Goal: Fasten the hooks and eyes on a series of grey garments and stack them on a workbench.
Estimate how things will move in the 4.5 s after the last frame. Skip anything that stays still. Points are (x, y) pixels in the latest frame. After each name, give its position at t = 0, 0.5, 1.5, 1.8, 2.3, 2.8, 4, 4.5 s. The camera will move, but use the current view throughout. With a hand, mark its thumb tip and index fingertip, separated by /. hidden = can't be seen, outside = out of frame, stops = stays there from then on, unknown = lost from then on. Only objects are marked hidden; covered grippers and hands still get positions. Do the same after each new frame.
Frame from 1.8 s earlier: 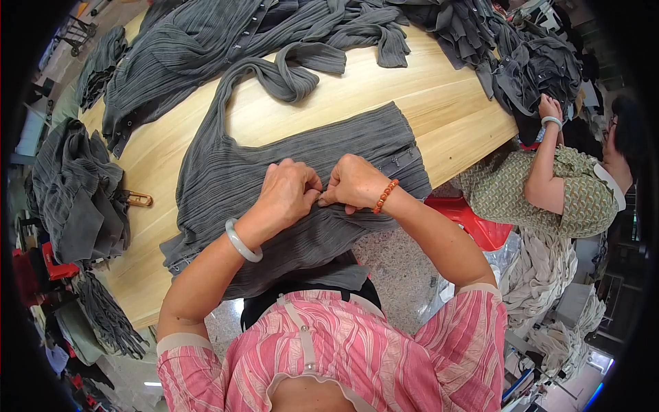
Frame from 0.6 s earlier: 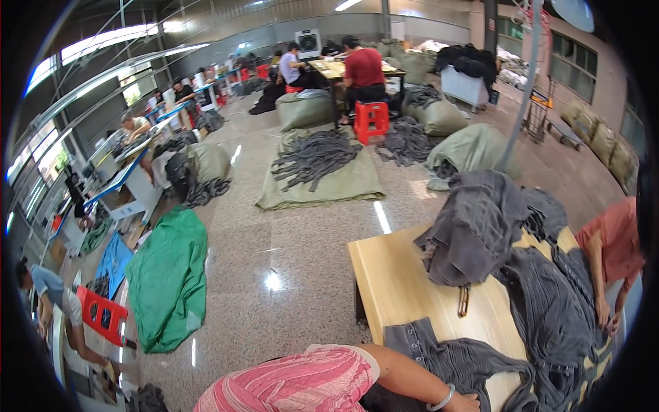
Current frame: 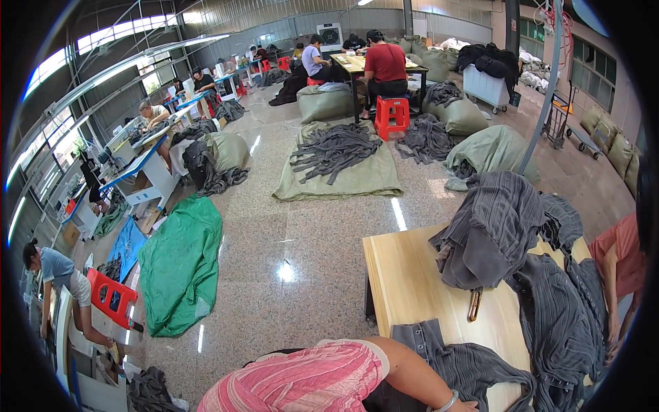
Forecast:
grey ribbed hook-and-eye top: (453, 387) (432, 410) outside outside (445, 405) (438, 401) (448, 387) (453, 389)
left hand: outside (499, 385)/(525, 373) outside outside outside outside outside outside

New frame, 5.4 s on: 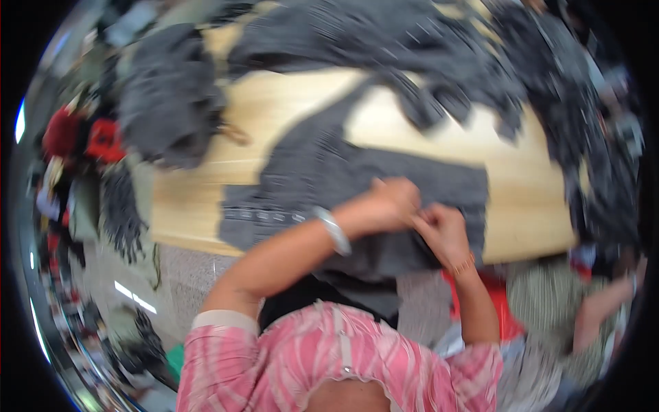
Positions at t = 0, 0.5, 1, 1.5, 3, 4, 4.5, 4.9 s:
grey ribbed hook-and-eye top: (355, 206) (386, 223) (387, 218) (389, 219) (394, 219) (400, 217) stops
left hand: (419, 212)/(409, 209) (431, 219)/(431, 214) (431, 219)/(431, 219) (431, 219)/(430, 220) (448, 224)/(448, 223) (463, 227)/(462, 227) (468, 231)/(469, 222) (468, 232)/(470, 223)
right hand: (415, 220)/(425, 222) (439, 239)/(441, 237) (438, 230)/(441, 231) (438, 228)/(443, 228) (454, 240)/(456, 243) (468, 246)/(472, 246) (483, 245)/(483, 247) (478, 238)/(480, 244)

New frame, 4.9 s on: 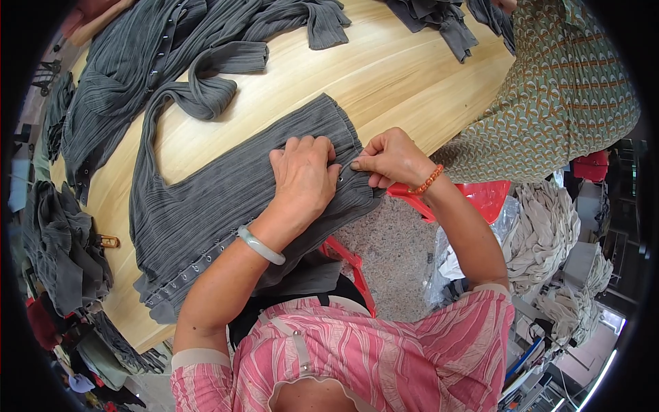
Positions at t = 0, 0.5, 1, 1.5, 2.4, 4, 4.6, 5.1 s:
grey ribbed hook-and-eye top: (252, 211) (250, 219) (228, 233) (194, 229) (163, 270) (219, 202) (189, 187) (160, 192)
left hand: (336, 168)/(329, 158) (329, 170)/(325, 161) (205, 277)/(173, 249) (175, 251)/(146, 226) (194, 319)/(184, 305) (149, 268)/(145, 260) (153, 213)/(138, 207) (144, 204)/(134, 193)
right hand: (353, 165)/(362, 168) (370, 170)/(385, 169) (287, 167)/(271, 139) (264, 154)/(255, 143) (495, 360)/(486, 330) (336, 175)/(334, 170) (268, 39)/(258, 23) unknown

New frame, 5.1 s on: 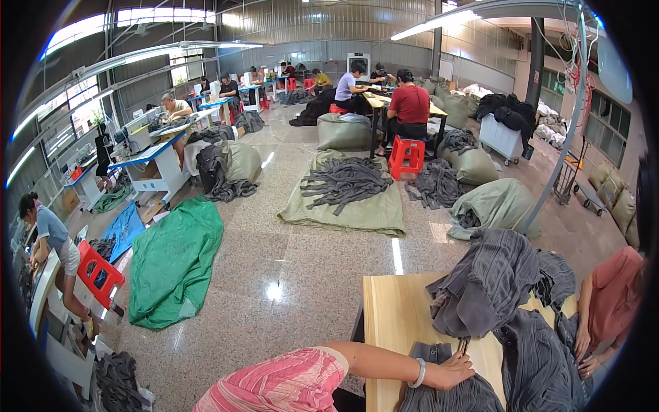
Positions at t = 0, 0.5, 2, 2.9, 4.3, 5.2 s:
grey ribbed hook-and-eye top: (453, 397) outside outside (449, 389) outside outside
left hand: (456, 378)/(468, 373) (447, 364)/(450, 365) (406, 360)/(431, 345) (428, 388)/(436, 383) outside outside

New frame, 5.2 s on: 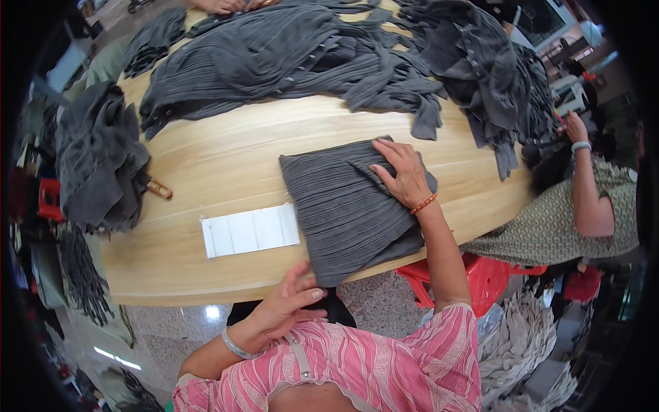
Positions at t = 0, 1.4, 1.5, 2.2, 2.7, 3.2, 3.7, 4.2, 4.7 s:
grey ribbed hook-and-eye top: (352, 209) (178, 191) (118, 166) (100, 142) (94, 150) (122, 109) (124, 97) (151, 53) (144, 49)
stack of folded grey tops: (101, 157) (101, 157) (101, 157) (101, 157) (124, 188) (137, 151) (120, 156) (138, 124) (114, 134)
left hand: (318, 288)/(309, 258) (123, 226)/(122, 185) (60, 197)/(66, 161) (59, 166)/(59, 179) (100, 192)/(110, 180) (197, 143)/(181, 141) (108, 200)/(111, 196) (117, 181)/(120, 176) (131, 183)/(114, 174)
right hand: (374, 169)/(377, 144) (164, 182)/(160, 155) (89, 147)/(95, 126) (77, 120)/(99, 72) (71, 160)/(73, 116) (84, 103)/(98, 90) (96, 92)/(98, 86) (132, 55)/(132, 51) unknown

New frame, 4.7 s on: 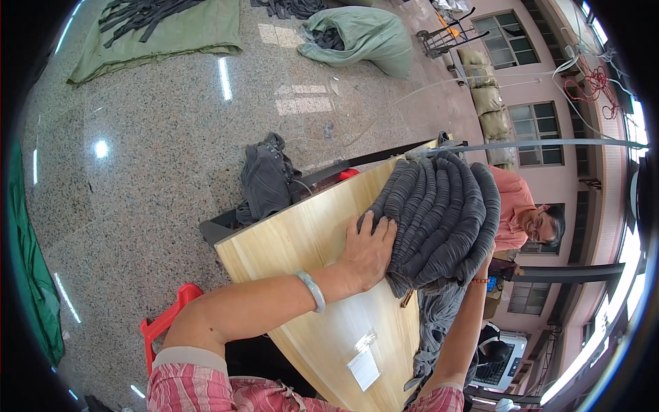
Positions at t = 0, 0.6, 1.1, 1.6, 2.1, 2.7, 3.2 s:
grey ribbed hook-and-eye top: (469, 219) (480, 225) (471, 226) (459, 228) (460, 226) (444, 189) (457, 209)
stack of folded grey tops: (430, 225) (427, 224) (429, 222) (429, 220) (437, 225) (439, 247) (456, 274)
left hand: (383, 250)/(392, 218) (367, 236)/(378, 207) (377, 242)/(405, 224) (387, 258)/(425, 248) (367, 245)/(404, 221) (336, 192)/(358, 161) (318, 218)/(335, 189)

